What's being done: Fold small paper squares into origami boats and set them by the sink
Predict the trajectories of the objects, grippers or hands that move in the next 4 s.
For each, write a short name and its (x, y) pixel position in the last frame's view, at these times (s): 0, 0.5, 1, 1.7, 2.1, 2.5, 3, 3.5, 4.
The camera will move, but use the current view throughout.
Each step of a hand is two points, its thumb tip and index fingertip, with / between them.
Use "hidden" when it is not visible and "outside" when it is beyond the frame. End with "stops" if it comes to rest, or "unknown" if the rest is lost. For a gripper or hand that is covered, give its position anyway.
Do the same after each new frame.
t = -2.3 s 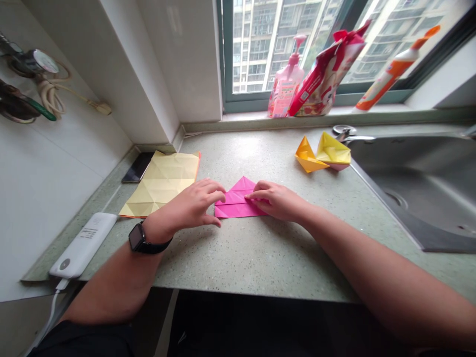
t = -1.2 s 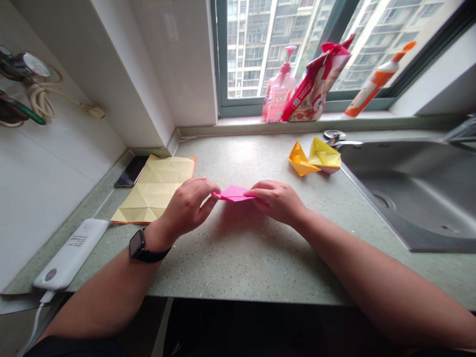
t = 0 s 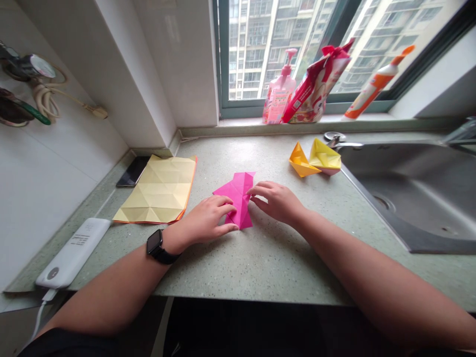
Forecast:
left hand: (237, 228)/(237, 216) (237, 223)/(237, 212) (225, 214)/(228, 215) (226, 208)/(225, 213) (224, 206)/(223, 210) (221, 203)/(223, 195) (230, 209)/(240, 207) (236, 215)/(246, 212) (230, 217)/(246, 215)
right hand: (252, 198)/(246, 198) (250, 205)/(249, 208) (252, 206)/(245, 210) (254, 209)/(247, 212) (259, 203)/(251, 201) (262, 198)/(252, 195) (259, 196)/(251, 194) (250, 208)/(255, 207) (255, 209)/(267, 207)

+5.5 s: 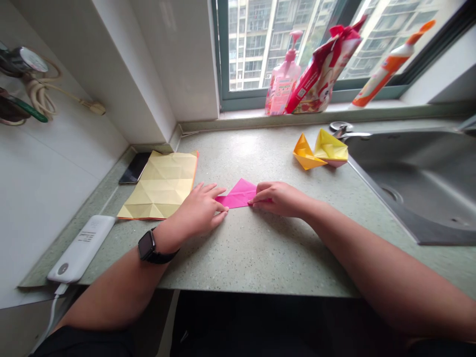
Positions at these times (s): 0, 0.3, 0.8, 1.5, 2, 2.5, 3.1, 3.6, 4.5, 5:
pink folded origami paper: (239, 195) (239, 197) (239, 198) (231, 197) (228, 195) (232, 196) (230, 197) (233, 198) stops
left hand: (225, 213)/(226, 214) (219, 210)/(214, 216) (212, 199)/(226, 204) (235, 210)/(233, 212) (239, 213)/(247, 209) (243, 216)/(252, 213) (247, 217)/(258, 207) (249, 217)/(255, 213) stops
right hand: (254, 205)/(251, 209) (254, 205)/(251, 210) (261, 197)/(252, 204) (247, 207)/(243, 202) (258, 199)/(255, 205) (260, 200)/(259, 205) (260, 194)/(260, 198) (262, 195)/(261, 199) (258, 198)/(263, 193) (255, 198)/(265, 186)

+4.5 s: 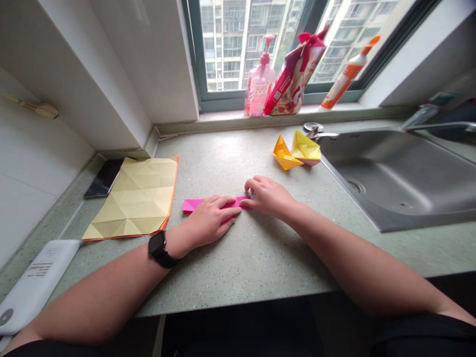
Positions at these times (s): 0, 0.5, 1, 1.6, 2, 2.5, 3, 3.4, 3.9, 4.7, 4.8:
pink folded origami paper: (217, 203) (219, 204) (220, 204) (227, 207) (219, 212) (219, 211) (232, 198) (228, 195) (229, 188) stops
left hand: (235, 220)/(242, 214) (235, 219)/(242, 215) (234, 220)/(241, 215) (228, 212)/(225, 212) (211, 220)/(209, 203) (188, 207)/(185, 215) (216, 212)/(211, 219) (227, 211)/(227, 217) (226, 205)/(229, 200) (224, 206)/(229, 203) (224, 208)/(228, 206)
right hand: (242, 201)/(247, 195) (240, 201)/(248, 188) (247, 197)/(249, 185) (245, 192)/(241, 195) (238, 207)/(236, 211) (240, 199)/(237, 206) (239, 212)/(233, 213) (240, 199)/(233, 198) (236, 202)/(231, 204) (233, 209)/(229, 212) (234, 210)/(229, 212)

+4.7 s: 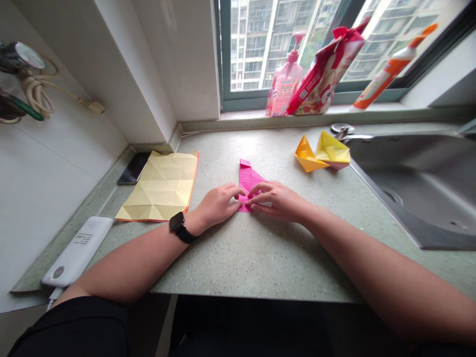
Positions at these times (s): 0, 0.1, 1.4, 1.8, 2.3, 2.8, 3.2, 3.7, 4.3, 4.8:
pink folded origami paper: (248, 184) (248, 183) (248, 186) (250, 185) (251, 185) (254, 184) (249, 171) (245, 186) (246, 185) (233, 190)
left hand: (241, 203)/(246, 200) (241, 204)/(245, 202) (232, 212)/(239, 217) (237, 207)/(237, 211) (249, 218)/(237, 200) (230, 190)/(230, 195) (229, 180)/(226, 188) (229, 194)/(225, 203) (234, 201)/(238, 201) (244, 207)/(243, 205)
right hand: (250, 207)/(245, 209) (250, 207)/(246, 209) (255, 203)/(253, 204) (265, 189)/(256, 175) (268, 178)/(262, 178) (265, 184)/(263, 167) (274, 169)/(273, 166) (259, 198)/(252, 199) (257, 195)/(251, 194) (249, 208)/(249, 208)

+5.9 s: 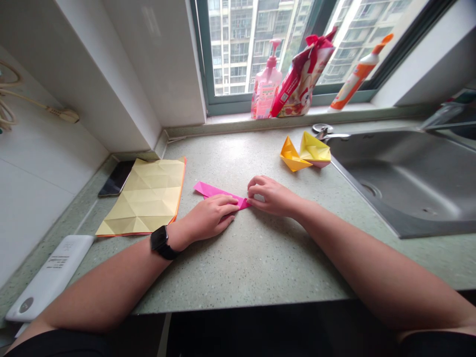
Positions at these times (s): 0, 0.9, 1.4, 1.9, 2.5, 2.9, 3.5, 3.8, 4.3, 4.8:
pink folded origami paper: (222, 196) (221, 196) (221, 195) (225, 198) (227, 201) (234, 197) (234, 194) (233, 192) stops
left hand: (234, 216)/(244, 213) (234, 216)/(240, 217) (234, 214)/(241, 213) (233, 215)/(239, 210) (226, 205)/(223, 196) (230, 211)/(225, 198) (236, 229)/(234, 206) (234, 218)/(235, 206) (231, 214)/(236, 203) (233, 217)/(234, 220)
right hand: (247, 202)/(249, 204) (243, 204)/(244, 200) (239, 207)/(242, 195) (252, 203)/(250, 195) (246, 202)/(245, 206) (249, 192)/(243, 193) (249, 194)/(244, 197) (246, 200)/(241, 200) (243, 209)/(238, 212) (243, 212)/(238, 215)

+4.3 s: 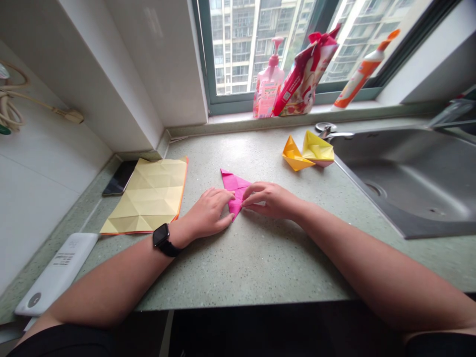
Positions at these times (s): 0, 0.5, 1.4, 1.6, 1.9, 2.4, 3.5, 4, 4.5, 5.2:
pink folded origami paper: (235, 190) (234, 189) (235, 190) (234, 190) (238, 192) (241, 192) (244, 195) (244, 195) (239, 198) (239, 201)
left hand: (233, 214)/(238, 203) (235, 217)/(236, 220) (234, 221)/(234, 224) (234, 223)/(234, 225) (234, 221)/(233, 224) (230, 210)/(230, 214) (223, 212)/(222, 214) (225, 207)/(217, 210) (225, 206)/(223, 195) (227, 206)/(233, 189)
right hand: (245, 208)/(240, 211) (245, 212)/(240, 214) (244, 212)/(241, 215) (245, 209)/(243, 212) (250, 193)/(242, 191) (251, 194)/(251, 199) (261, 181)/(257, 186) (260, 183)/(255, 183) (254, 190)/(247, 186) (248, 196)/(242, 190)

